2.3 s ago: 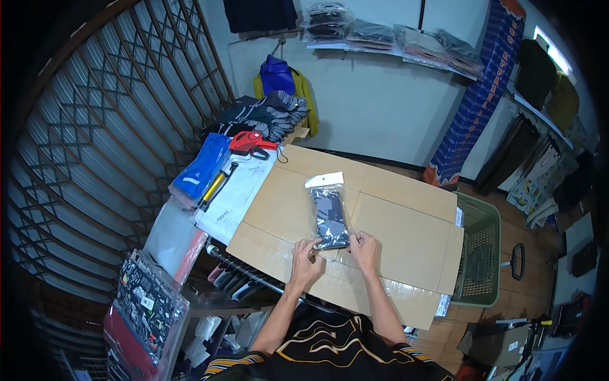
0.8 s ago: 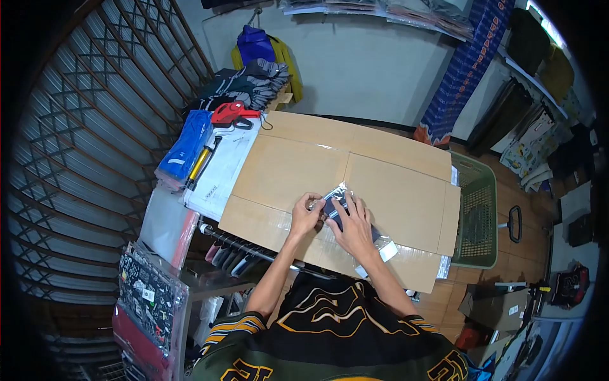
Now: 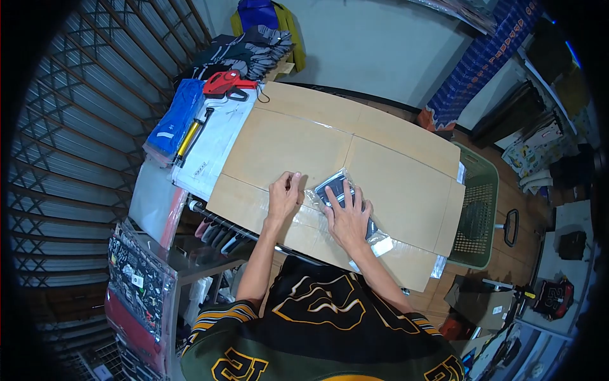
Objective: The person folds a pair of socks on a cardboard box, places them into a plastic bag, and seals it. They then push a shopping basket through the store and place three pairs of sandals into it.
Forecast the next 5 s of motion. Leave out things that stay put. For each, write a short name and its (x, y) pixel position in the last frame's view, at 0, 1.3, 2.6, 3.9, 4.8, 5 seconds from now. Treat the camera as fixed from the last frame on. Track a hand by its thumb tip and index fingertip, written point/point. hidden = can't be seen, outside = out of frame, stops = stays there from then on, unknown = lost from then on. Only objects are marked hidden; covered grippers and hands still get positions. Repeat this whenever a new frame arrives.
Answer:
dark socks in a clear plastic bag: (349, 213) hidden (308, 246) outside outside outside
left hand: (300, 175)/(299, 183) (300, 177)/(299, 182) (276, 243)/(274, 241) outside outside outside

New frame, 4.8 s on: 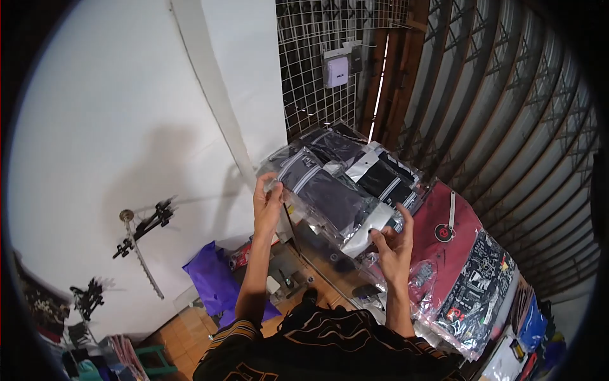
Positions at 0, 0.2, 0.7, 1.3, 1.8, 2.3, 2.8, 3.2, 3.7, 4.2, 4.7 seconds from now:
dark socks in a clear plastic bag: (329, 198) (320, 180) (309, 168) (313, 167) (313, 167) (313, 167) hidden hidden hidden hidden hidden
left hand: (281, 183)/(278, 175) (274, 162)/(283, 161) (275, 156)/(276, 151) (252, 174)/(252, 171) (303, 289)/(302, 284) (337, 335)/(341, 323) outside outside outside outside unknown
right hand: (375, 231)/(395, 206) (353, 208)/(354, 201) (329, 187)/(342, 182) (352, 226)/(356, 228) (341, 325)/(341, 326) outside outside outside outside outside unknown

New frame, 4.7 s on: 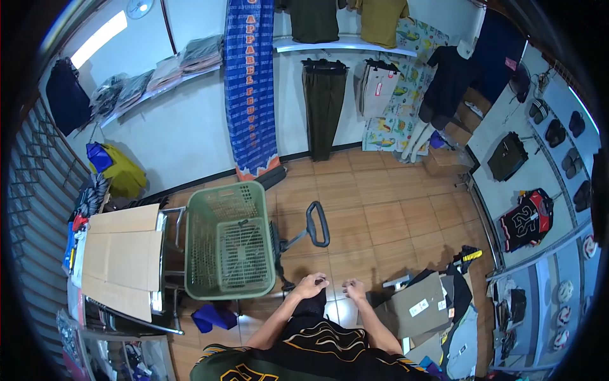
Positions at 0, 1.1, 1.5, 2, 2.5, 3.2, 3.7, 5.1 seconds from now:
green wheeled shopping basket: (230, 242) (234, 238) (249, 230) (272, 215) (299, 206) (323, 180) (348, 161) (463, 164)
left hand: (328, 282)/(325, 276) (334, 228)/(330, 233) (353, 235)/(346, 241) (355, 275)/(348, 276) (311, 304)/(308, 300) (281, 251)/(277, 248) (286, 197)/(282, 193) (412, 145)/(412, 141)
right hand: (346, 284)/(344, 283) (335, 211)/(324, 209) (353, 225)/(344, 221) (364, 265)/(359, 254) (343, 298)/(341, 287) (307, 262)/(311, 253) (302, 211)/(309, 208) (410, 153)/(412, 159)

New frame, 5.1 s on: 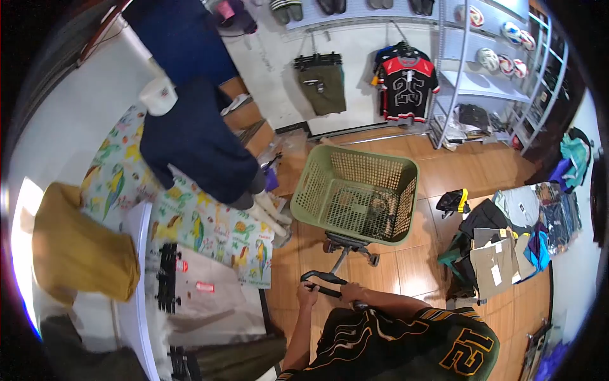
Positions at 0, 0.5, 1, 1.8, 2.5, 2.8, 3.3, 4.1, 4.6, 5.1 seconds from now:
green wheeled shopping basket: (356, 194) (389, 157) (424, 137) (464, 124) (470, 122) stops
pair of black ribbed slide sandals: (422, 6) (422, 6) (422, 6) (422, 6) (422, 6) (422, 6) (422, 6) (427, 3) (434, 0) (465, 49)
left hand: (318, 287)/(310, 284) (329, 216)/(323, 211) (367, 162)/(359, 150) (417, 122)/(412, 113) (425, 116)/(420, 108) (425, 115)/(419, 106) (422, 77)/(415, 72) (419, 5)/outside (424, 5)/outside (449, 47)/(449, 42)
right hand: (340, 302)/(344, 295) (342, 234)/(349, 233) (376, 180)/(382, 177) (422, 137)/(426, 139) (429, 133)/(438, 130) (428, 126)/(441, 126) (441, 89)/(448, 90) (434, 9)/(436, 9) (438, 7)/(442, 5) (469, 61)/(474, 62)

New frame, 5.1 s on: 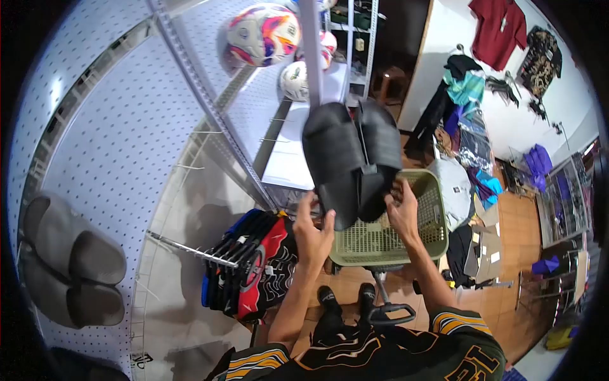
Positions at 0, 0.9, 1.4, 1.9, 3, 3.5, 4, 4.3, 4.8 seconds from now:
pair of black ribbed slide sandals: (351, 162) (396, 228) (402, 223) (406, 238) stops
pair of gray slide sandals: (71, 262) (71, 262) (71, 262) (71, 262) (65, 276) (218, 239) (387, 230) (371, 235) (365, 233)
left hand: (331, 212)/(315, 192) (390, 239)/(379, 231) (396, 232)/(387, 226) (321, 286)/(309, 276) (118, 340)/(88, 337) (239, 326)/(200, 318) (364, 246)/(358, 232) (353, 247)/(347, 237) (353, 246)/(346, 238)
right hand: (389, 193)/(394, 179) (412, 239)/(415, 233) (402, 233)/(405, 229) (342, 232)/(337, 222) (108, 305)/(83, 247) (306, 253)/(310, 218) (400, 244)/(406, 241) (384, 245)/(390, 243) (376, 248)/(381, 243)

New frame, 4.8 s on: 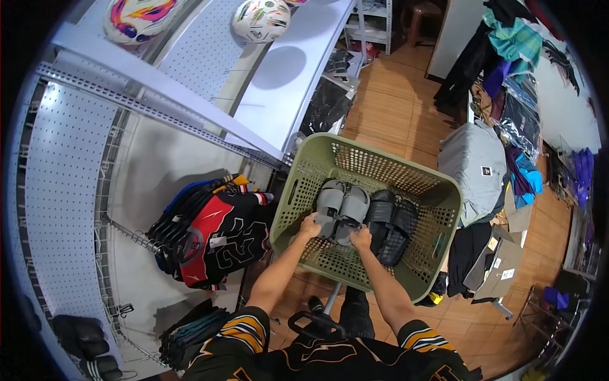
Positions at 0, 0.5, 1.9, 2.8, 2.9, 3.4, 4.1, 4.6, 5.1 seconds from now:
pair of black slide sandals: (79, 336) (79, 336) (80, 355) (330, 306) (365, 284) (394, 241) (370, 277) hidden hidden
left hand: (320, 224)/(317, 212) (271, 280)/(267, 265) (103, 364)/(95, 365) (300, 296)/(293, 278) (334, 277)/(329, 259) (370, 244)/(365, 231) (280, 313)/(279, 297) outside (115, 376)/(110, 375)
right hand: (350, 231)/(361, 225) (327, 248)/(331, 239) (92, 359)/(81, 341) (362, 314)/(380, 302) (385, 297)/(400, 287) (404, 262)/(414, 254) (324, 279)/(335, 266) outside/(116, 375) (111, 374)/(96, 360)

